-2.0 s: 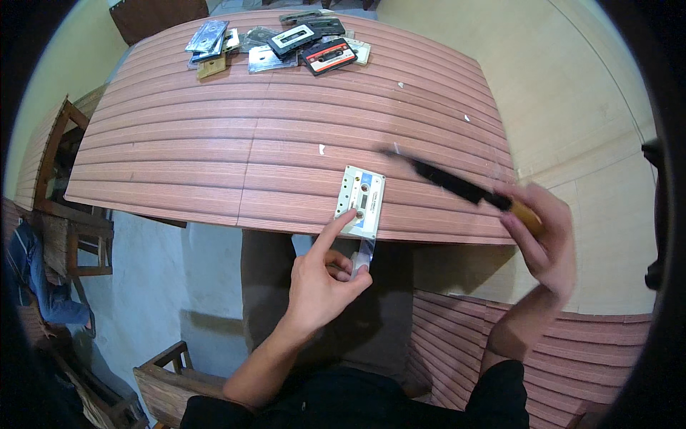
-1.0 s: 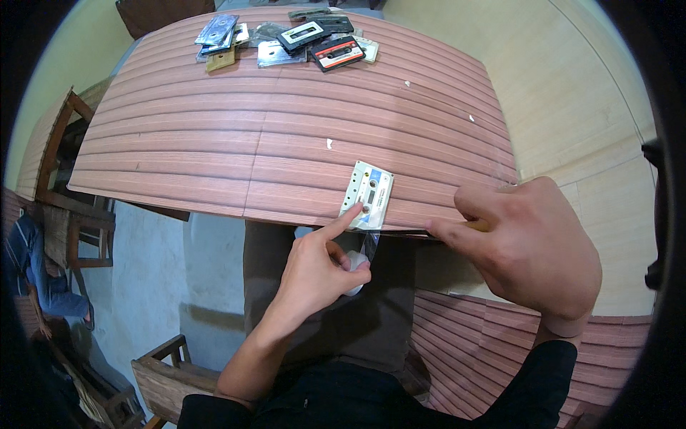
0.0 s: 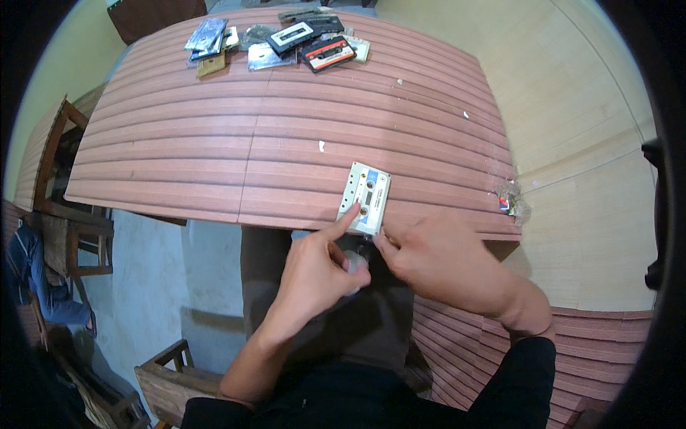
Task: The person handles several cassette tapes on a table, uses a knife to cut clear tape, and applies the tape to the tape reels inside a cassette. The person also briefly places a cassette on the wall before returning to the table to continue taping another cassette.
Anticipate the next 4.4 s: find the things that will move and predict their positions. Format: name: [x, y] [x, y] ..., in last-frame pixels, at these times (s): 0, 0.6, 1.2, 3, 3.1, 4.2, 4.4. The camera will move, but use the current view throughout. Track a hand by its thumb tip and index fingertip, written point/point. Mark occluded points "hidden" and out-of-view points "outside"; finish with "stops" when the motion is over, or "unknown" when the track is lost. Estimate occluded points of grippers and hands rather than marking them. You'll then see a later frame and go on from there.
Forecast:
white cassette with blue label: [364, 198] [364, 198] [361, 198] [397, 192] [395, 193] [379, 161] [375, 165]
kitchen knife with wooden handle: [364, 240] [494, 162] [432, 145] stops
roll of clear tape: [354, 269] [345, 266] [293, 169] stops
left hand: [362, 272]/[358, 207] [347, 275]/[338, 194] [331, 233]/[348, 187] [397, 172]/[402, 145] [396, 168]/[397, 141] [314, 163]/[287, 137] [310, 186]/[284, 154]
right hand: [409, 259]/[394, 240] [517, 213]/[522, 170] [382, 238]/[365, 205] [404, 172]/[398, 165] [403, 173]/[398, 164] [382, 182]/[399, 146] [373, 188]/[391, 143]

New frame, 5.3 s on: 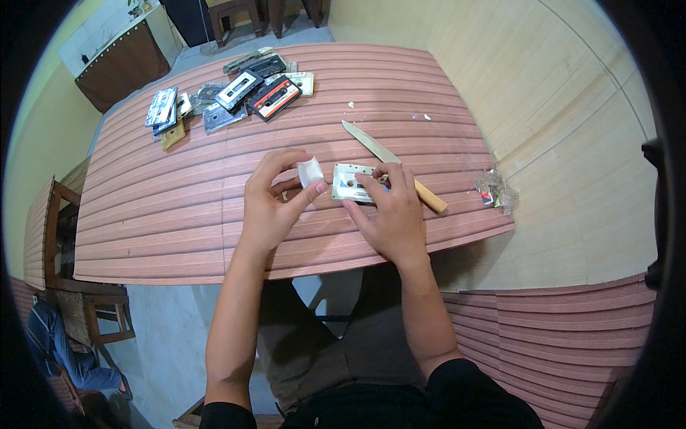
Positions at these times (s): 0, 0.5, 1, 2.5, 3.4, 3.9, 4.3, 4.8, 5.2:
white cassette with blue label: [360, 183] [354, 190] [353, 204] [350, 220] stops
roll of clear tape: [309, 175] [311, 171] [309, 178] [358, 307] [359, 285] stops
left hand: [323, 185]/[310, 159] [323, 191]/[312, 175] [307, 176]/[304, 166] [341, 295]/[339, 288] [333, 231]/[333, 219] [332, 232]/[332, 220] [332, 232]/[331, 221] [333, 232]/[337, 220] [341, 249]/[340, 223]
right hand: [358, 200]/[363, 179] [363, 211]/[369, 205] [350, 234]/[345, 198] [341, 330]/[356, 314] [356, 279]/[347, 286] stops

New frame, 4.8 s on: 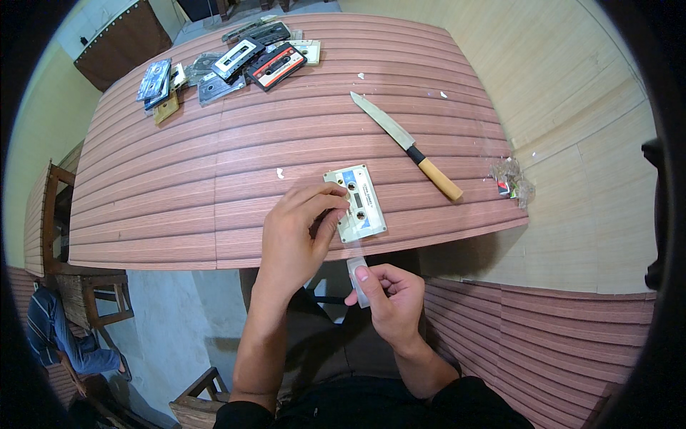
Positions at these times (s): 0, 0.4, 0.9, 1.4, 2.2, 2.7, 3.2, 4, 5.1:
white cassette with blue label: [356, 203] [356, 203] [356, 203] [356, 203] [356, 203] [356, 204] [361, 231] stops
roll of clear tape: [359, 282] [359, 282] [357, 282] [357, 281] [357, 281] [355, 281] [349, 302] [348, 297] [347, 282]
left hand: [336, 214]/[341, 202] [345, 234]/[345, 205] [343, 230]/[348, 208] [346, 234]/[350, 212] [349, 212]/[348, 191] [345, 204]/[342, 192] [354, 237]/[352, 222] [352, 289]/[334, 280] [338, 261]/[349, 276]
right hand: [356, 270]/[350, 279] [357, 271]/[351, 280] [357, 271]/[349, 281] [356, 271]/[349, 280] [356, 271]/[350, 281] [355, 271]/[348, 281] [349, 297]/[342, 300] [348, 303]/[348, 291] [440, 175]/[449, 153]

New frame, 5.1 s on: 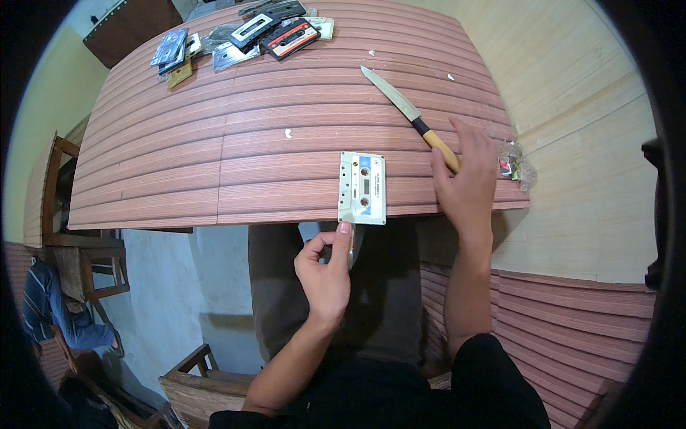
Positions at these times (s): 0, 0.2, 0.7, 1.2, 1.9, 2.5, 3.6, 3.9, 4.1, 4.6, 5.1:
white cassette with blue label: [362, 189] [362, 187] [362, 187] [362, 187] [362, 187] [362, 187] [362, 187] [384, 177] stops
kitchen knife with wooden handle: [414, 116] [415, 118] [375, 236] [379, 229] [387, 227] [390, 228] [394, 226] [370, 218] [374, 218] [467, 175] [389, 123]
roll of clear tape: [347, 249] [348, 248] [350, 252] [344, 253] [351, 250] [350, 252] [359, 242] [356, 236] [355, 240] [277, 220] [288, 172]
left hand: [340, 226]/[350, 243] [343, 230]/[351, 243] [350, 235]/[353, 249] [353, 233]/[350, 252] [354, 230]/[356, 249] [359, 229]/[360, 251] [360, 236]/[366, 250] [356, 230]/[360, 240] [353, 238]/[357, 247] [268, 225]/[274, 223] [302, 196]/[295, 171]
right hand: [444, 148]/[453, 127] [433, 149]/[433, 126] [408, 253]/[400, 229] [416, 245]/[405, 219] [438, 243]/[415, 209] [446, 243]/[421, 213] [443, 243]/[426, 215] [400, 228]/[382, 207] [403, 223]/[386, 204] [481, 188]/[468, 162] [380, 209]/[392, 147]

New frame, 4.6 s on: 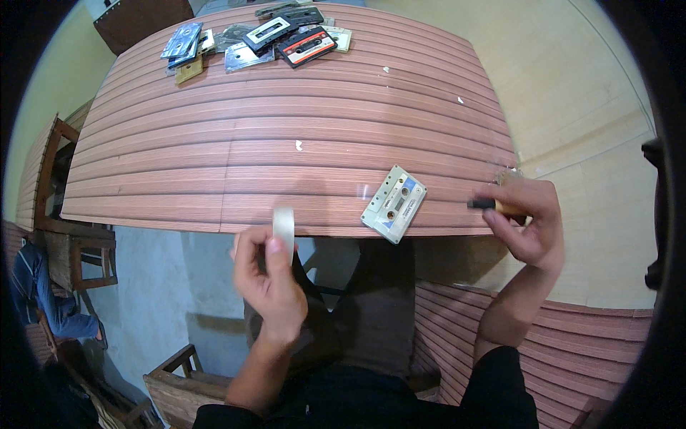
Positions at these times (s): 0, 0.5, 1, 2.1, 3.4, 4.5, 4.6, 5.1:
white cassette with blue label: [394, 204] [393, 204] [391, 209] [350, 188] [345, 182] stops
kitchen knife with wooden handle: [475, 204] [400, 144] stops
roll of clear tape: [283, 234] [295, 184] [297, 185] [269, 166] [353, 272] [318, 263] [322, 264] [327, 264]
left hand: [274, 239]/[280, 236] [306, 210]/[303, 184] [306, 213]/[290, 177] [279, 175]/[267, 142] [348, 263]/[342, 249] [326, 186]/[311, 168] stops
right hand: [486, 215]/[476, 190] [386, 229]/[402, 169] [370, 243]/[371, 198] [334, 223]/[363, 154] [338, 293]/[357, 274] [317, 249]/[328, 227] [320, 249]/[328, 226] [326, 242]/[331, 224]

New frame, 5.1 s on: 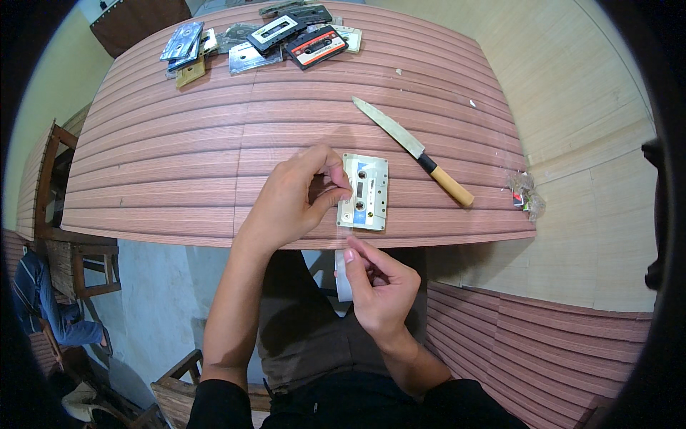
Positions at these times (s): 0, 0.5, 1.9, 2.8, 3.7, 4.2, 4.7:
white cassette with blue label: [362, 192] [362, 192] [366, 196] [371, 222] [373, 208] stops
roll of clear tape: [344, 276] [342, 276] [351, 276] [355, 281] [355, 271] stops
left hand: [340, 194]/[329, 179] [340, 193]/[331, 178] [356, 217]/[349, 196] [354, 256]/[355, 230] [354, 267]/[343, 259] [357, 264]/[342, 255] [361, 262]/[344, 252]
right hand: [343, 253]/[347, 234] [343, 255]/[347, 236] [350, 261]/[358, 240] [353, 283]/[368, 263] [358, 269]/[370, 253] [364, 267]/[373, 249] [444, 182]/[453, 156]

